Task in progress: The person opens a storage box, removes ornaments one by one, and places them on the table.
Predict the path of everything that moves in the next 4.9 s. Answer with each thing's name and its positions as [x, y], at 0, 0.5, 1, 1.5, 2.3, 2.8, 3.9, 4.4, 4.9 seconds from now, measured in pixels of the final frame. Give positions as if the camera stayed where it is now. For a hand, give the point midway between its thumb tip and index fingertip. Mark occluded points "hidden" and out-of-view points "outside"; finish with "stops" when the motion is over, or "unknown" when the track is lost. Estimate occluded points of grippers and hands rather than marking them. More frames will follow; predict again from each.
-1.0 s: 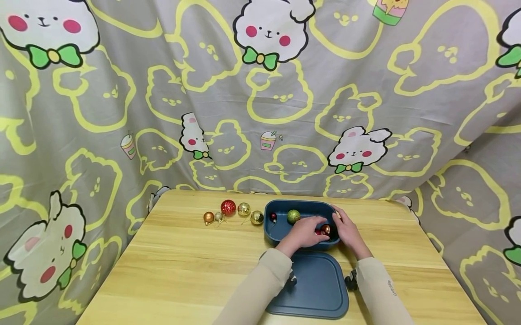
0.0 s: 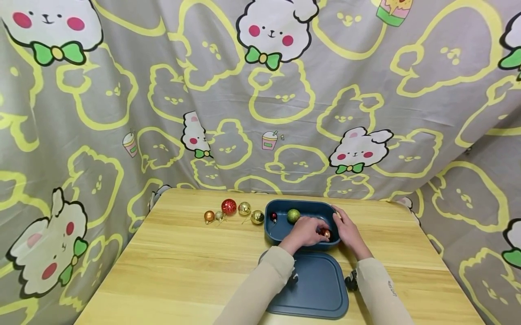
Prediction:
shiny copper ball ornament: [326, 234] [327, 229] [327, 225] [327, 220] [312, 209] [286, 204] [257, 215] [254, 220] [254, 225]
left hand: [331, 236] [331, 232] [329, 225] [329, 221] [312, 210] [287, 205] [257, 216] [254, 222] [254, 227]

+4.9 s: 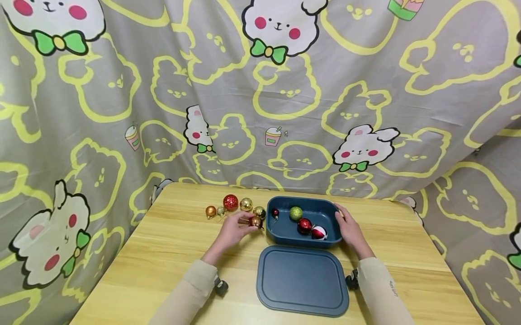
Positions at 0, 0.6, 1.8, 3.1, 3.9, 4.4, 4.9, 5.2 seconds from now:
shiny copper ball ornament: [256, 222] [258, 225] [260, 228] [260, 235] stops
left hand: [255, 224] [257, 227] [256, 225] [303, 222] [309, 228] stops

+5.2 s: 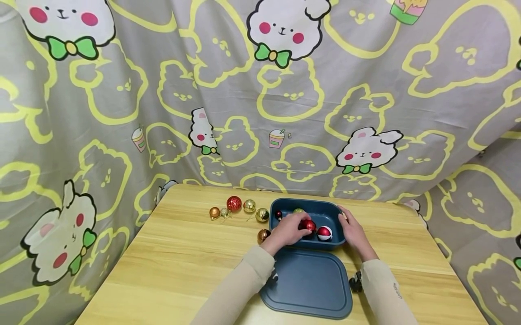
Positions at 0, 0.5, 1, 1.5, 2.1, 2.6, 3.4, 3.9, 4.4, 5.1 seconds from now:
shiny red ball ornament: [309, 227] [309, 221] [304, 216] [285, 212] [262, 215] [252, 220] [245, 229] [247, 231] [248, 232] [251, 232]
left hand: [313, 228] [312, 222] [307, 218] [287, 212] [262, 216] [252, 220] [246, 229] stops

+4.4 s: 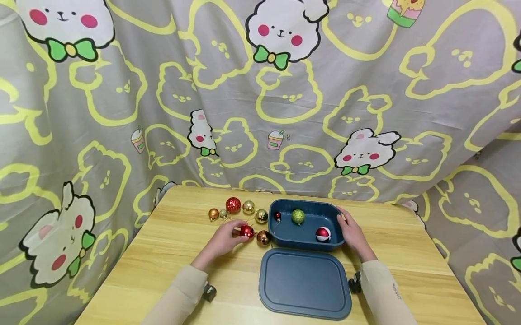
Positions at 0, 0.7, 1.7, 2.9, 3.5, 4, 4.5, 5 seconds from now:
red and white striped ball ornament: [323, 235] [323, 235] [323, 235] [323, 235] [323, 234] [323, 235] [322, 228] [321, 224]
left hand: [247, 232] [247, 230] [259, 208] [325, 226] [329, 234] [328, 235] [328, 229] [326, 224]

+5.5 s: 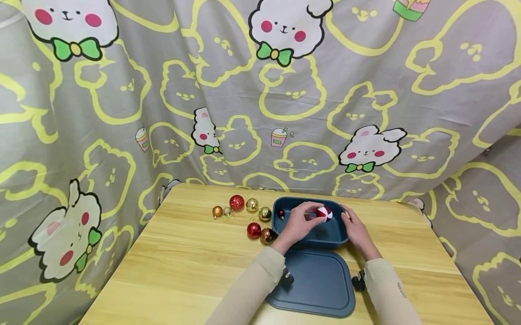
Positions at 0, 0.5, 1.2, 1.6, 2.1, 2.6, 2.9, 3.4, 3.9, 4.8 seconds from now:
red and white striped ball ornament: [324, 214] [319, 207] [287, 203] [261, 210] [245, 219] [237, 223] stops
left hand: [327, 213] [320, 207] [286, 203] [261, 209] [244, 219] [236, 223] [235, 225] stops

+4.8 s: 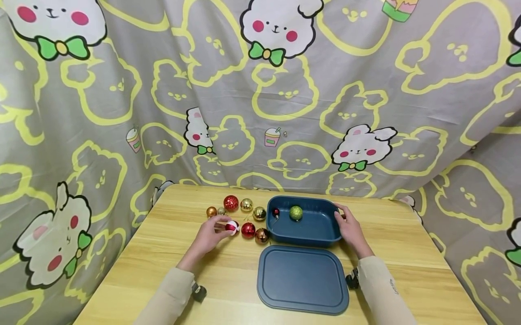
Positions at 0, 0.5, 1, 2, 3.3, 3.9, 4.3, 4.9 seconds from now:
green glitter ball ornament: [296, 213] [296, 213] [296, 213] [296, 212] [300, 216] [300, 211] [299, 206] [281, 206]
left hand: [231, 228] [234, 218] [259, 212] [301, 212] [304, 216] [304, 211] [302, 207] [283, 205]

